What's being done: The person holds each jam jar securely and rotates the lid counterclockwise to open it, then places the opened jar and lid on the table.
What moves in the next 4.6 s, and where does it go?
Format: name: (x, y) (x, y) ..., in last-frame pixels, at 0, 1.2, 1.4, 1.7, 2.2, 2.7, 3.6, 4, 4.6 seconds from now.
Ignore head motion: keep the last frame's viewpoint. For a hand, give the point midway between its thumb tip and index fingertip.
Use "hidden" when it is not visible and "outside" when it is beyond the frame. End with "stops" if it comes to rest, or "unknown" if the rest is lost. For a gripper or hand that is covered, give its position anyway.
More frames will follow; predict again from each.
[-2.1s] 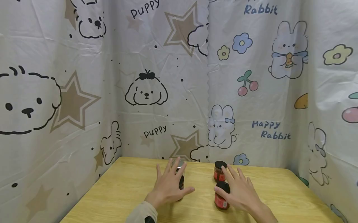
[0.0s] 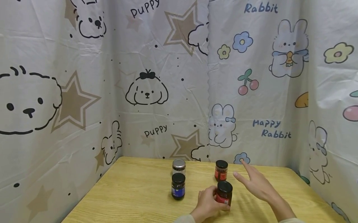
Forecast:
jam jar with pink-red label and black lid: (224, 195) (224, 195) (224, 195) (225, 195) (224, 194) (222, 191) (218, 183) (213, 177) (210, 178)
left hand: (225, 195) (226, 196) (225, 196) (225, 197) (224, 195) (222, 193) (218, 186) (214, 180) (212, 181)

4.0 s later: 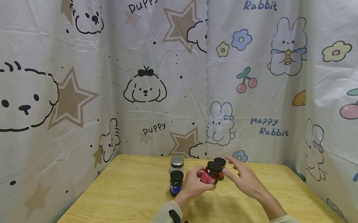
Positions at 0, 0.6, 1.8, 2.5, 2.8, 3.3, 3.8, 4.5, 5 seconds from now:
jam jar with pink-red label and black lid: (211, 175) (208, 175) (201, 175) stops
left hand: (212, 177) (210, 178) (201, 177) (202, 175) stops
right hand: (222, 160) (216, 162) (206, 167) stops

